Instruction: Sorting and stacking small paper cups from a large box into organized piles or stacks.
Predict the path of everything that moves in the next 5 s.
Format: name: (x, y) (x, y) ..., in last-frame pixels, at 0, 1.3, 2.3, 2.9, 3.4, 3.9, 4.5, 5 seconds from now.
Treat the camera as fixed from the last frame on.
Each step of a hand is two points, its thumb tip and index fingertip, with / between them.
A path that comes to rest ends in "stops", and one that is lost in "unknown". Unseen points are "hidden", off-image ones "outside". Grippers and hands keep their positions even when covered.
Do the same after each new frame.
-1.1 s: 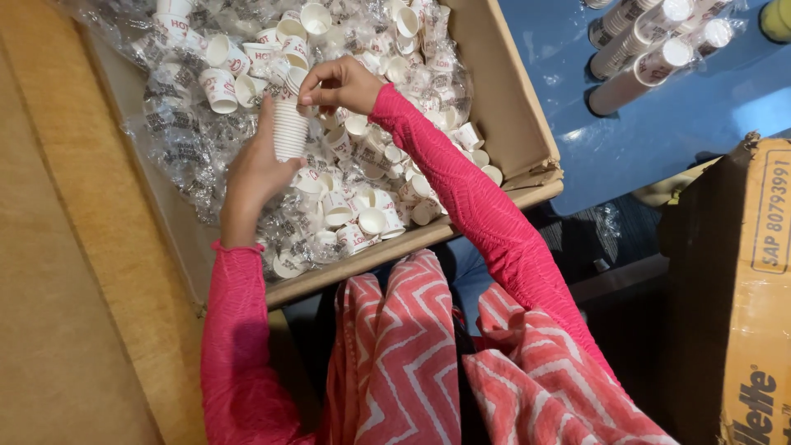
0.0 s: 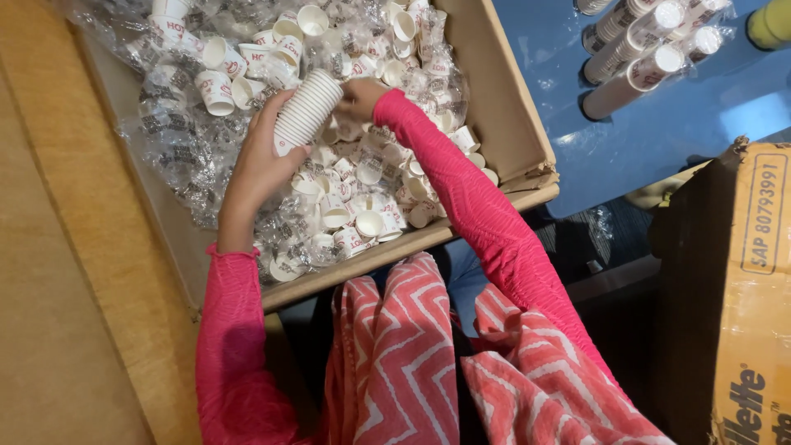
stack of white paper cups: (304, 114) (292, 114) (281, 104) (281, 98) (283, 102) (285, 103) (299, 106) (281, 127)
small white paper cup: hidden hidden hidden hidden hidden (342, 84) (341, 55) (296, 49)
left hand: (306, 150)/(290, 89) (311, 137)/(289, 103) (295, 121)/(269, 88) (295, 120)/(266, 88) (290, 114)/(270, 85) (285, 113)/(278, 92) (308, 133)/(287, 93) (296, 115)/(273, 83)
right hand: (335, 107)/(336, 107) (316, 57)/(299, 77) (349, 72)/(342, 74) (344, 51)/(335, 58) (364, 154)/(357, 152) (355, 66)/(343, 68) (330, 67)/(322, 48) (318, 84)/(311, 68)

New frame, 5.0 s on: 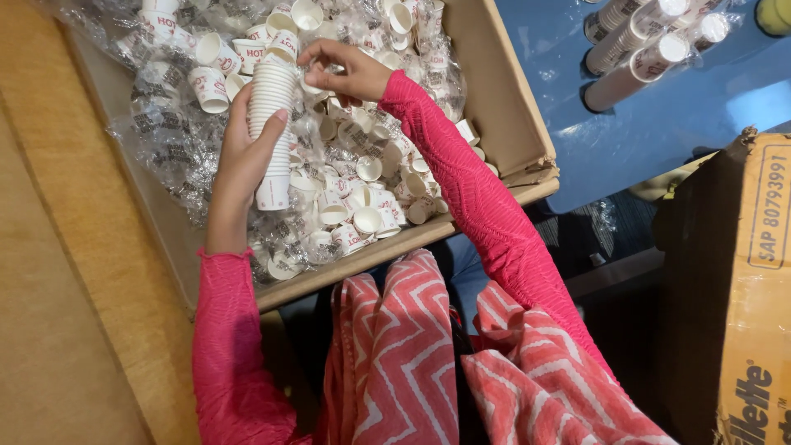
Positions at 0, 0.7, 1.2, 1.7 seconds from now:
stack of white paper cups: (272, 127) (253, 122) (263, 121) (437, 168)
left hand: (285, 115)/(262, 84) (262, 103)/(228, 70) (272, 104)/(237, 67) (451, 145)/(452, 123)
right hand: (306, 83)/(299, 66) (401, 17)/(402, 25) (539, 30)/(540, 38) (587, 318)/(603, 315)

